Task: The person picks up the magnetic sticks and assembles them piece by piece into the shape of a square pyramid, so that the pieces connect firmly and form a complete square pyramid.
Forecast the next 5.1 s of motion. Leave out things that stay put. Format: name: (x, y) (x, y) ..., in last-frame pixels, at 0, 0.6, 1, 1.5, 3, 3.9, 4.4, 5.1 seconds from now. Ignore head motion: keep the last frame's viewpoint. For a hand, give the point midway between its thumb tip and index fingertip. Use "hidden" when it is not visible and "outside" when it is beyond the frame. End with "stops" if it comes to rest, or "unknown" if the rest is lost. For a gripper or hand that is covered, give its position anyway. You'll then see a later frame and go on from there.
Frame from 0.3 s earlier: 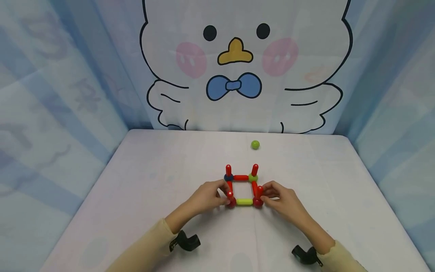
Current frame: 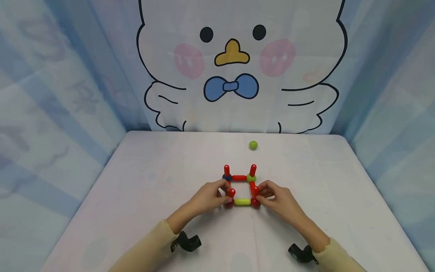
green magnetic ball: (254, 145) (254, 145) (254, 145) (254, 145) (254, 145) (254, 145) (253, 147) (252, 161)
red magnetic stick: (226, 171) (226, 171) (226, 171) (227, 170) (236, 179) stops
red magnetic stick: (253, 170) (253, 170) (253, 170) (253, 171) (247, 179) stops
left hand: (233, 196) (238, 192) (238, 191) (231, 180) (237, 178) (232, 187) stops
right hand: (258, 193) (253, 192) (251, 193) (255, 182) (247, 180) (260, 162) (259, 150) (252, 162)

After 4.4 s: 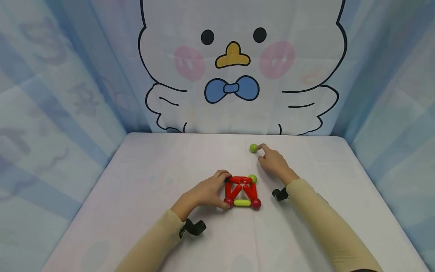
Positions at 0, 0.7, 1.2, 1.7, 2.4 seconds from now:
green magnetic ball: (254, 148) (253, 163) (245, 171) (243, 181) (243, 182)
right hand: (260, 152) (253, 164) (246, 172) (246, 182) (246, 185)

